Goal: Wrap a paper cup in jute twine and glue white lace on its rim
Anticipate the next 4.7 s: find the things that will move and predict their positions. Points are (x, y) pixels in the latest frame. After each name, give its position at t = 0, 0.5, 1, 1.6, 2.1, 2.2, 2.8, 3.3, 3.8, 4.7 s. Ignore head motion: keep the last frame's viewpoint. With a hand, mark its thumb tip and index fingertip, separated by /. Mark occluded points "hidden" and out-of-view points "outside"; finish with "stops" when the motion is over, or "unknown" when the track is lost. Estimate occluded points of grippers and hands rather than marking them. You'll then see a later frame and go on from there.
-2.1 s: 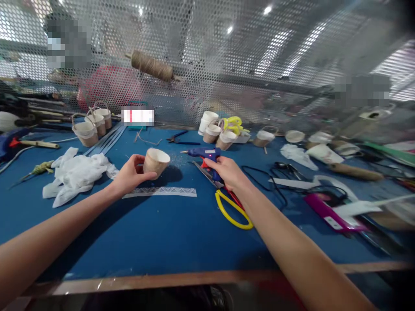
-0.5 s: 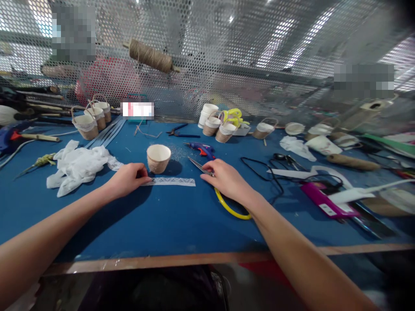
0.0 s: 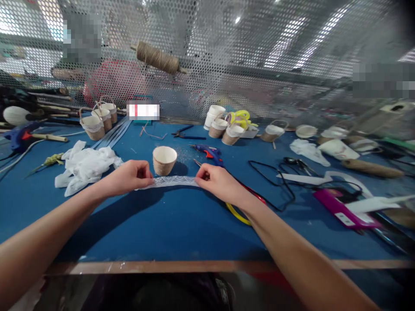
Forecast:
white lace strip: (170, 181) (149, 198) (132, 203) (156, 166) (156, 165) (156, 165) (162, 174) (164, 171) (163, 165) (162, 164)
left hand: (154, 180)/(146, 181) (160, 196)/(161, 189) (166, 185)/(156, 186) (155, 164)/(150, 166) (155, 164)/(149, 165) (155, 165)/(150, 166) (160, 172)/(153, 176) (161, 171)/(155, 173) (160, 165)/(154, 166) (160, 164)/(154, 165)
right hand: (197, 179)/(197, 181) (174, 187)/(169, 182) (174, 184)/(173, 181) (170, 167)/(172, 170) (171, 165)/(172, 169) (172, 165)/(173, 169) (163, 189)/(172, 176) (175, 169)/(177, 173) (176, 164)/(177, 167) (177, 161)/(177, 166)

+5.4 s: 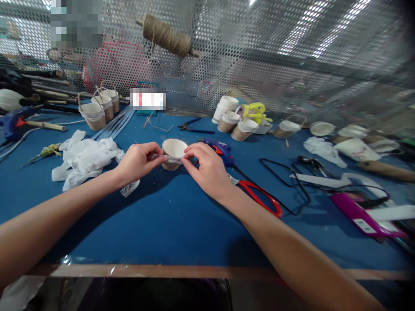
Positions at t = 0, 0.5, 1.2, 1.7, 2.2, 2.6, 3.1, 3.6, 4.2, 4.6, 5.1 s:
jute-wrapped paper cup: (173, 153) (173, 153) (179, 190) (179, 195) (181, 204) (179, 206) (176, 197) (178, 198) (179, 194) (180, 190) (184, 193)
white lace strip: (169, 160) (168, 158) (176, 175) (178, 179) (180, 183) (178, 186) (176, 179) (178, 180) (171, 181) (176, 183) (176, 186)
left hand: (165, 159)/(159, 159) (166, 158)/(159, 159) (171, 174)/(161, 174) (173, 178)/(158, 176) (176, 183)/(176, 184) (177, 194)/(178, 182) (173, 184)/(174, 177) (176, 187)/(174, 177) (181, 188)/(173, 174) (182, 190)/(172, 173) (180, 194)/(168, 177)
right hand: (183, 158)/(185, 163) (182, 158)/(181, 161) (195, 177)/(195, 181) (195, 180)/(195, 184) (199, 181)/(200, 185) (199, 186)/(200, 190) (220, 166)/(214, 180) (204, 179)/(196, 188) (194, 190)/(178, 189) (200, 182)/(194, 175) (189, 192)/(194, 195)

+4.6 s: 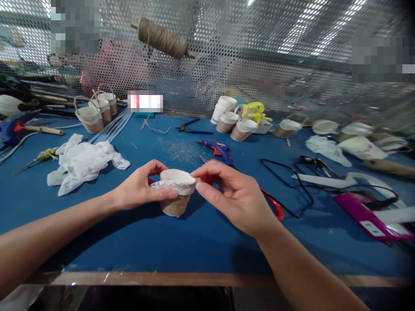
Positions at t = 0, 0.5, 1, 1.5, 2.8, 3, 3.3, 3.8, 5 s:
jute-wrapped paper cup: (176, 194) (180, 196) (179, 204) (180, 208) (178, 211) (179, 212) (180, 214) stops
white lace strip: (171, 187) (172, 189) (176, 189) (177, 192) (177, 193) (177, 194) (178, 195) (178, 196) (178, 190)
left hand: (178, 193)/(168, 176) (176, 198)/(164, 179) (170, 188)/(162, 191) (173, 189)/(169, 182) (175, 197)/(165, 200) (174, 197)/(162, 198) (171, 199)/(162, 199) (172, 199)/(162, 201) (164, 193)/(159, 197)
right hand: (195, 185)/(189, 178) (184, 196)/(190, 199) (185, 198)/(185, 197) (185, 199)/(187, 199) (180, 203)/(179, 193) (184, 200)/(182, 193) (189, 195)/(185, 191) (187, 195)/(183, 192) (206, 180)/(185, 178)

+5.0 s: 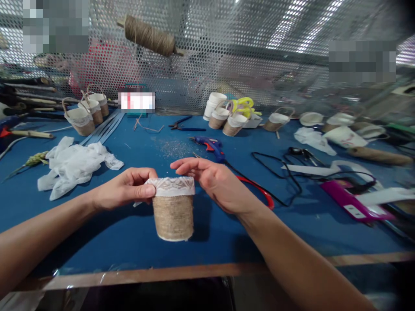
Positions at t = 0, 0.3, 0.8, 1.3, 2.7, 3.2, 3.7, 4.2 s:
jute-wrapped paper cup: (174, 211) (173, 213) (170, 215) (167, 207) (163, 187) (164, 189) (159, 187) (160, 185)
white lace strip: (171, 186) (172, 187) (169, 186) (165, 186) (167, 209) (167, 212) (164, 205) (162, 209)
left hand: (157, 190)/(152, 194) (154, 191)/(151, 195) (150, 189)/(145, 192) (163, 188)/(164, 175) (175, 186)/(174, 178) (177, 193)/(174, 179) (167, 180)/(172, 176) (175, 188)/(171, 175)
right hand: (196, 174)/(178, 175) (197, 175)/(178, 176) (193, 177)/(174, 176) (174, 198)/(178, 199) (176, 187)/(179, 191) (175, 189)/(174, 188) (179, 188)/(171, 179) (180, 188)/(175, 183)

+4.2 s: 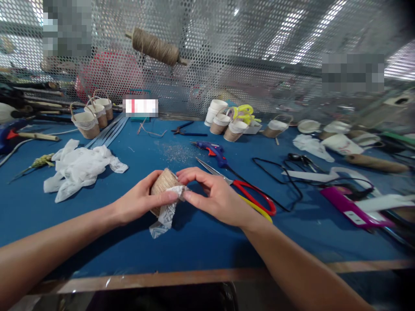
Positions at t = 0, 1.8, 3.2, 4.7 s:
white lace strip: (167, 213) (158, 201) (158, 206) (157, 208)
blue hot glue gun: (214, 151) hidden (230, 181) (227, 179)
left hand: (180, 192)/(174, 179) (170, 190)/(165, 184) (171, 194)/(165, 185) (172, 198)/(166, 183)

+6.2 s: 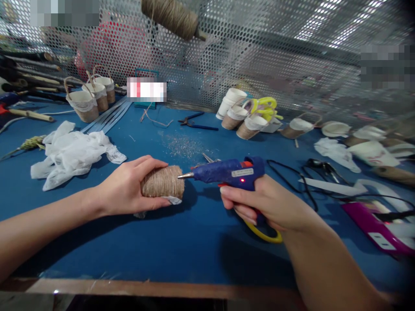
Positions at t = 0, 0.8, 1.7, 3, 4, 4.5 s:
white lace strip: (174, 200) (176, 205) (174, 200) (174, 197) (175, 198) (164, 198)
left hand: (169, 201)/(167, 168) (167, 204)/(169, 168) (166, 199)/(167, 166) (169, 197)/(167, 166) (173, 199)/(167, 171) (174, 189)/(165, 175)
right hand: (217, 191)/(228, 204) (218, 189)/(232, 203) (218, 192)/(232, 199) (215, 198)/(237, 206) (216, 196)/(236, 203) (217, 198)/(238, 208)

